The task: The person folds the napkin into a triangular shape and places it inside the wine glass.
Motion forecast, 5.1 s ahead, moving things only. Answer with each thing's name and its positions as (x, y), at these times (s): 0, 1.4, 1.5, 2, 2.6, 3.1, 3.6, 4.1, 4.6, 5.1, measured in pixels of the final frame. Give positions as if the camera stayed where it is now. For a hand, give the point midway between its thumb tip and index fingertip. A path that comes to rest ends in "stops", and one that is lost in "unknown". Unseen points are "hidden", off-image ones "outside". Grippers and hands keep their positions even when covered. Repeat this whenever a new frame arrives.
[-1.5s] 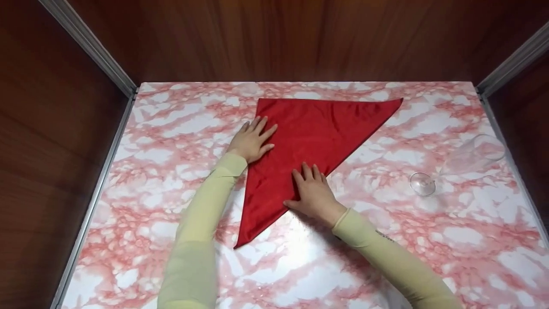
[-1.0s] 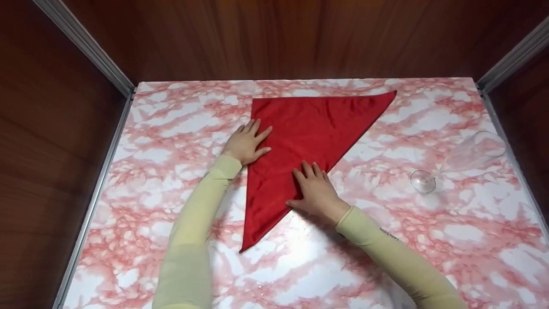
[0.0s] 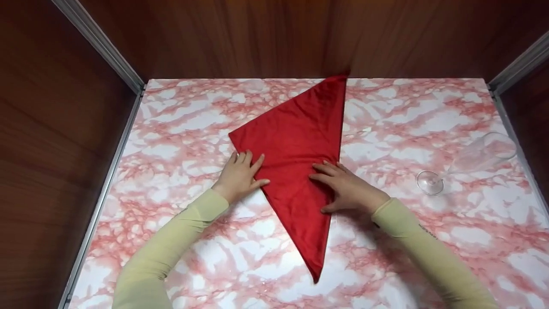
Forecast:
red cloth napkin: (300, 156) (303, 158) (304, 158) (302, 161) (305, 162) (306, 163) (306, 162) (309, 161) (309, 163) (311, 168)
left hand: (271, 164) (264, 141) (265, 143) (264, 165) (276, 199) (285, 207) (276, 158) (270, 159) (274, 177) (281, 188)
right hand: (318, 191) (284, 207) (288, 207) (318, 212) (355, 191) (357, 187) (345, 185) (353, 178) (360, 168) (361, 164)

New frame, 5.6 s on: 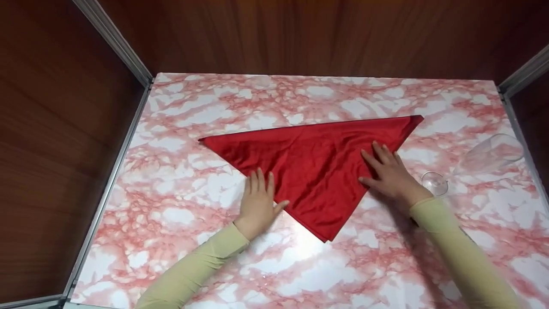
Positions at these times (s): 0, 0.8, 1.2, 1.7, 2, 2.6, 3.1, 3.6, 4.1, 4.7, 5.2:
left hand: (284, 184) (270, 172) (267, 170) (268, 176) (272, 172) (314, 143) (310, 140) (262, 137) (235, 136) (242, 132) (247, 130)

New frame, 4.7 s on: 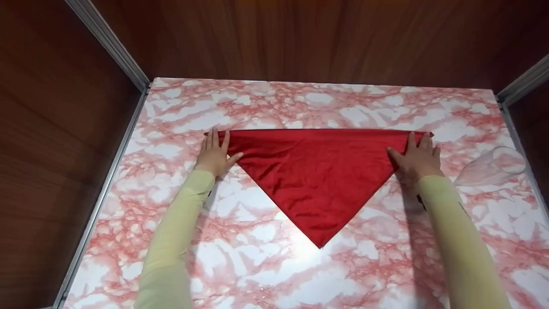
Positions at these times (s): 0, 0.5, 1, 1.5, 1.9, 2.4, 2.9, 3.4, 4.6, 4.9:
left hand: (240, 139) (245, 137) (289, 172) (313, 219) (318, 233) (315, 233) (314, 232) (319, 229) (320, 219) (320, 214)
right hand: (404, 137) (401, 138) (366, 165) (338, 205) (328, 225) (326, 231) (319, 236) (326, 233) (330, 227) (327, 224)

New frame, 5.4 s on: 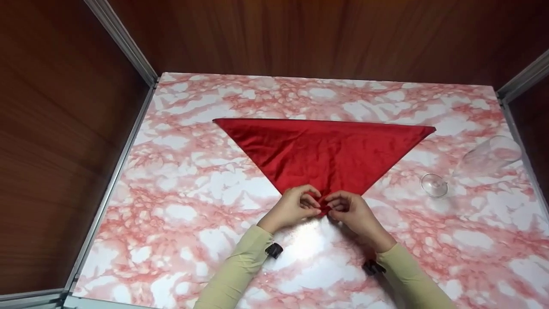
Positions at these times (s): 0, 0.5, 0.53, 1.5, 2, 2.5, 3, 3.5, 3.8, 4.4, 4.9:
left hand: (325, 203) (320, 201) (320, 200) (319, 201) (321, 204) (324, 202) (325, 202) (325, 197) (324, 193) stops

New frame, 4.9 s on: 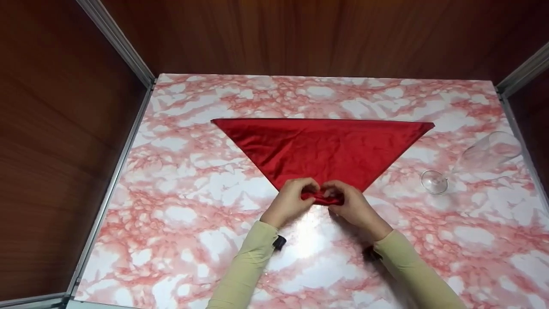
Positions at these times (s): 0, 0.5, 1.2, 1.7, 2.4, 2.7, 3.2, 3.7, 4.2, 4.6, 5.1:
left hand: (321, 192) (322, 195) (325, 189) (323, 183) (324, 182) (328, 184) (327, 178) (326, 178) (329, 184) (329, 180) (329, 175)
right hand: (331, 194) (331, 191) (334, 189) (332, 186) (335, 184) (336, 184) (335, 184) (334, 186) (334, 183) (335, 177) (337, 174)

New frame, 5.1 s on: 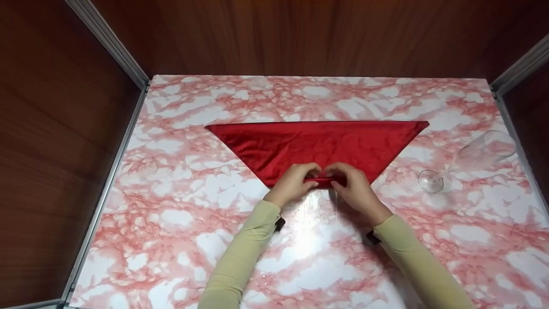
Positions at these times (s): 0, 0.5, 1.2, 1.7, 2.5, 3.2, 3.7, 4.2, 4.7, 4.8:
left hand: (325, 175) (325, 173) (324, 172) (321, 169) (320, 166) (319, 170) (319, 166) (318, 162) stops
right hand: (333, 174) (331, 176) (330, 170) (331, 169) (329, 173) (329, 168) stops

